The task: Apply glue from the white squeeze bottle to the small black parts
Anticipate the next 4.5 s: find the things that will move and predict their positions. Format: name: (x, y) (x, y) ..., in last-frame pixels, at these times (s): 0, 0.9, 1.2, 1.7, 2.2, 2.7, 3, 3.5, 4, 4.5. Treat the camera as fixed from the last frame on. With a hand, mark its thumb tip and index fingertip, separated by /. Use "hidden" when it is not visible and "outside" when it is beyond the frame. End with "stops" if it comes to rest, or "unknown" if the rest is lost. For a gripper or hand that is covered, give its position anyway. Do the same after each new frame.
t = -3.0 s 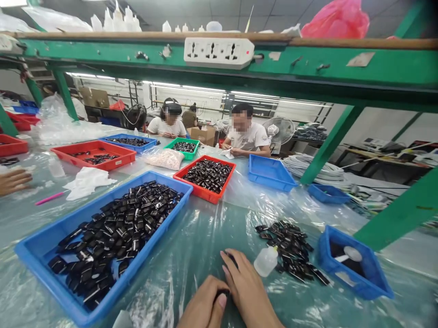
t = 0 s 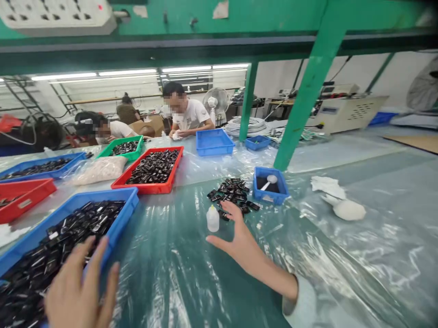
white squeeze bottle with yellow nozzle: (213, 219) (249, 224) (246, 226) (226, 235) (230, 255) (233, 262) (232, 265) (231, 265) (233, 266) (235, 271)
small black plastic part: hidden (221, 218) (198, 246) (175, 276) (178, 266) (177, 270) (180, 273) (186, 285) (188, 289) (189, 293)
right hand: (212, 232)/(223, 204) (248, 230)/(244, 221) (243, 232)/(241, 226) (216, 244)/(214, 235) (222, 258)/(217, 247) (223, 263)/(220, 256) (223, 267)/(220, 258) (219, 261)/(219, 263) (221, 265)/(220, 266) (224, 278)/(222, 266)

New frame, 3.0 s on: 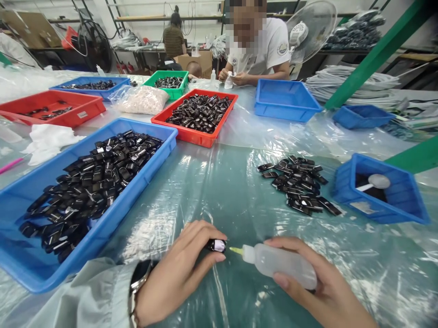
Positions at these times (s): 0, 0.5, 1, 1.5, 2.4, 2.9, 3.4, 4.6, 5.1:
white squeeze bottle with yellow nozzle: (281, 265) (289, 274) (291, 277) (293, 283) (293, 274) (292, 275) (292, 275) hidden hidden
small black plastic part: (215, 245) (221, 262) (222, 267) (222, 270) (224, 255) (223, 256) (222, 256) (201, 223) (203, 230)
left hand: (222, 253)/(228, 243) (230, 269)/(233, 256) (231, 279)/(233, 262) (231, 278)/(231, 269) (220, 260)/(234, 246) (220, 262)/(232, 248) (219, 262)/(231, 250) (203, 231)/(207, 216) unknown
right hand: (272, 265)/(264, 248) (283, 268)/(268, 259) (283, 274)/(270, 263) (281, 289)/(273, 266) (287, 278)/(278, 257) unknown

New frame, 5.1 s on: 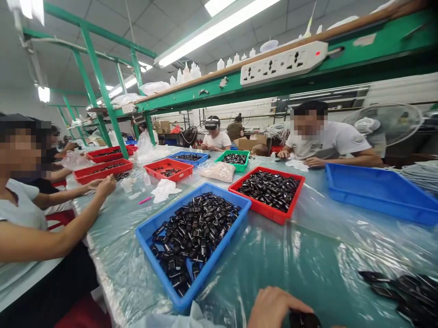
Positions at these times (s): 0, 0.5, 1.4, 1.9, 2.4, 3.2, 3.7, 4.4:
small black plastic part: hidden hidden hidden hidden hidden (373, 278) (320, 297) (311, 314)

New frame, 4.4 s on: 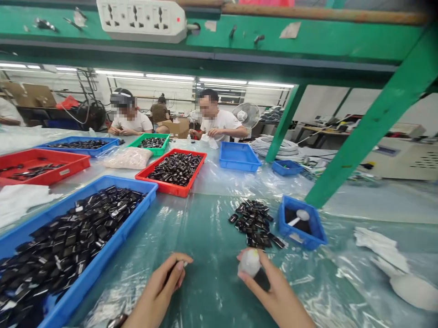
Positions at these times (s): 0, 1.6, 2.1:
white squeeze bottle with yellow nozzle: (250, 264) (228, 281) (229, 290)
small black plastic part: (181, 263) (176, 282) (179, 290)
left hand: (186, 262)/(191, 263) (181, 279)/(186, 284) (185, 291)/(191, 288)
right hand: (241, 269)/(239, 255) (232, 276)/(226, 267) (226, 282)/(229, 287)

